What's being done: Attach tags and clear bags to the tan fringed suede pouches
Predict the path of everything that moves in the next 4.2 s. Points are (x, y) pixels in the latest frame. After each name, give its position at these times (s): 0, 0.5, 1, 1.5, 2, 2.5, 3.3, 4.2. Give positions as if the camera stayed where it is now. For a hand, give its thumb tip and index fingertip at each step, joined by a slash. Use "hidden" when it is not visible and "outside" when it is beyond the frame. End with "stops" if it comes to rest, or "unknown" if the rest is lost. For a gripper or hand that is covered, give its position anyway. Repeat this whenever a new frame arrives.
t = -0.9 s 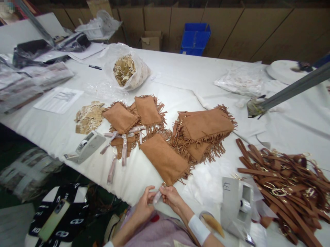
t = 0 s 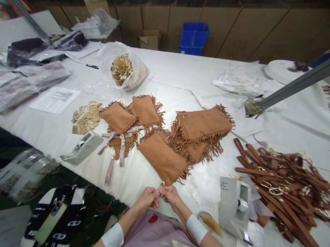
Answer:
right hand: (158, 187)/(161, 194) (159, 187)/(160, 196) (250, 220)/(245, 224) (252, 240)/(244, 236) outside outside (158, 188)/(159, 196) (157, 187)/(162, 197)

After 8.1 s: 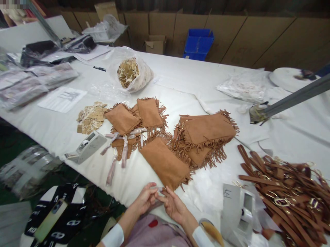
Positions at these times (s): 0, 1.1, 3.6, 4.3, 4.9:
tan fringed suede pouch with strap: (165, 163) (166, 163) (139, 110) stops
tan fringed suede pouch with strap: (209, 129) (209, 129) (170, 152) (172, 157) (175, 162)
left hand: (159, 188)/(157, 186) (161, 165)/(160, 162) (167, 190)/(171, 194) (173, 191)/(168, 183) (180, 218)/(182, 204)
right hand: (167, 186)/(162, 190) (176, 195)/(179, 201) (182, 156)/(182, 155) (171, 212)/(175, 194) (189, 220)/(187, 204)

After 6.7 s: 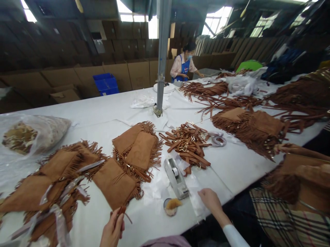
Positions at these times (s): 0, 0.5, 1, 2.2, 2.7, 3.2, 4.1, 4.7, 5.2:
tan fringed suede pouch with strap: (115, 183) (115, 181) (108, 180) stops
small translucent wrapping bag: (195, 189) (158, 170) (127, 194) (129, 197) (130, 197) (131, 197) (130, 191) stops
left hand: (123, 214)/(123, 208) (119, 207)/(122, 203) (123, 198)/(128, 201) (125, 195)/(126, 203) (124, 197)/(126, 204) (120, 192)/(124, 195) (122, 199)/(124, 204) (121, 200)/(124, 204) (122, 203)/(123, 200)
right hand: (199, 191)/(200, 197) (157, 172)/(157, 167) (125, 205)/(127, 203) (121, 212)/(124, 212) unknown

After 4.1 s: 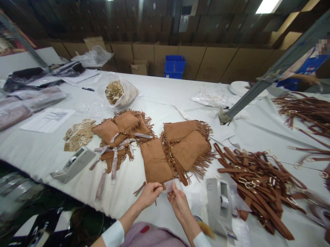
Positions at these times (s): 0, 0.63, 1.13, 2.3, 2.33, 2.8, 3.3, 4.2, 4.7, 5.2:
small translucent wrapping bag: (171, 186) (173, 185) (170, 186) (152, 186) (147, 192) (137, 204) (134, 204) (143, 191) (141, 195) (139, 200)
left hand: (162, 188)/(162, 194) (162, 188)/(162, 194) (161, 191)/(162, 188) (149, 186)/(150, 184) (146, 184)/(149, 184) (140, 209)/(138, 211) (135, 204)/(133, 214) (146, 186)/(145, 195) (144, 190)/(144, 201) (142, 191)/(143, 201)
right hand: (173, 182)/(171, 187) (174, 181)/(174, 187) (169, 183)/(167, 189) (155, 194)/(150, 192) (155, 194)/(150, 192) (152, 199)/(150, 197) (146, 188)/(148, 190) (146, 187)/(147, 192) (145, 188)/(147, 191) (142, 194)/(143, 194)

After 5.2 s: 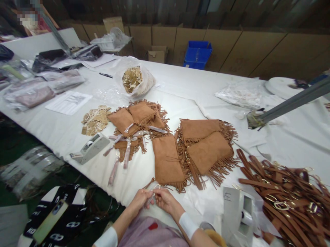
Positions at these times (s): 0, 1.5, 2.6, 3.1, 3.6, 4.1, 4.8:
small translucent wrapping bag: (150, 196) (146, 203) (151, 195) (153, 195) (153, 195) (152, 192) (154, 195)
left hand: (154, 189)/(154, 198) (135, 212)/(138, 206) (155, 195)/(152, 200) (156, 197)/(154, 200) (157, 198)/(154, 201) (155, 194)/(154, 200) (156, 195)/(157, 200)
right hand: (153, 190)/(155, 191) (159, 185)/(161, 189) (255, 230)/(246, 233) outside outside (205, 233)/(206, 246) (156, 192)/(161, 202)

